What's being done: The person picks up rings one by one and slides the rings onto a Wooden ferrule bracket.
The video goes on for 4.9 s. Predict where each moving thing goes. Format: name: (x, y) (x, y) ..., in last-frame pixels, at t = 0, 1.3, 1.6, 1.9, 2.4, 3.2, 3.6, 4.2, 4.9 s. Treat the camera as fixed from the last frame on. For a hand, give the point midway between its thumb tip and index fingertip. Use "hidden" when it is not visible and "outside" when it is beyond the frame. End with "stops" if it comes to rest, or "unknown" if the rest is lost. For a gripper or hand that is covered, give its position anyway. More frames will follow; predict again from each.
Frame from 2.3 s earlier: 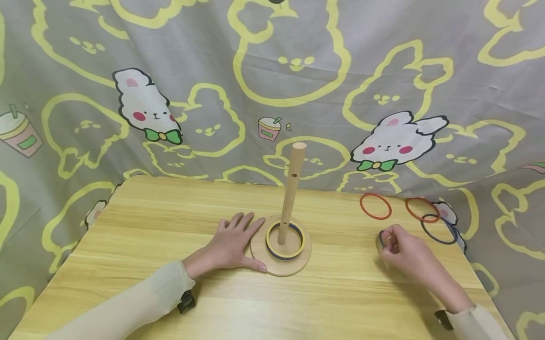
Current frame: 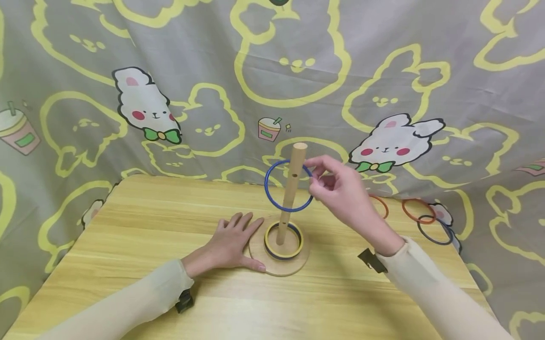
blue plastic ring: (290, 185) (284, 235) (284, 238) stops
red plastic ring: (375, 208) (375, 208) (375, 208) (375, 208) (372, 206) (347, 240) (327, 269) (304, 227) (296, 169)
right hand: (310, 177) (297, 228) (300, 228) (316, 223) (367, 216) (348, 243) (333, 255) (320, 203) (314, 157)

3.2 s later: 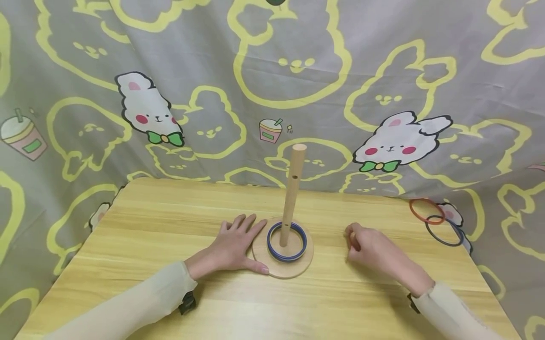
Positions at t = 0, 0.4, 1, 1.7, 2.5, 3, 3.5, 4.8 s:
red plastic ring: (351, 242) (329, 272) (302, 230) (295, 171) (288, 226) (287, 237) stops
right hand: (352, 245) (336, 257) (320, 205) (314, 158) (300, 212) (299, 226) (316, 229) (412, 227)

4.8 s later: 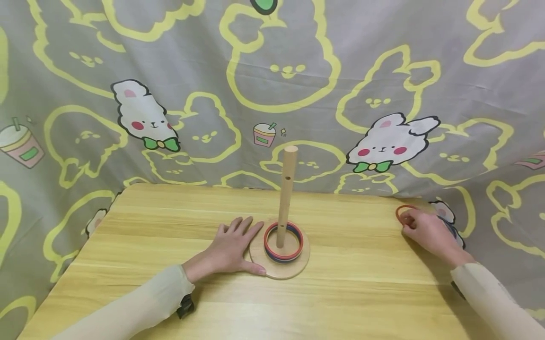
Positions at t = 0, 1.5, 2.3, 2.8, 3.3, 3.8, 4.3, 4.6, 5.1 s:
red plastic ring: (410, 216) (303, 213) (286, 186) (285, 221) (284, 237) stops
right hand: (406, 226) (322, 195) (306, 177) (301, 213) (297, 229) (299, 232) (339, 222) (391, 220) (433, 237)

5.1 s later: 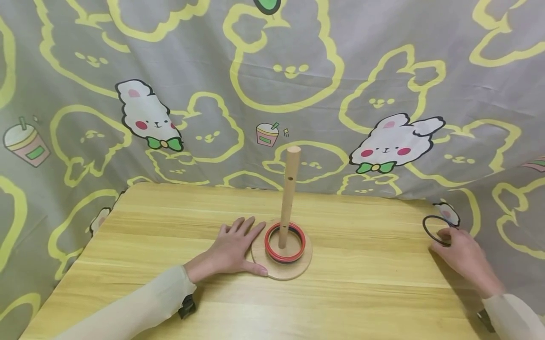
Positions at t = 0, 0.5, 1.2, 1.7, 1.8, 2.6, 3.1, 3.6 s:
blue plastic ring: (440, 230) (398, 245) (345, 263) (311, 224) (306, 209) (290, 199) (285, 233) hidden
right hand: (437, 239) (399, 249) (359, 250) (341, 201) (336, 186) (313, 186) (302, 221) unknown

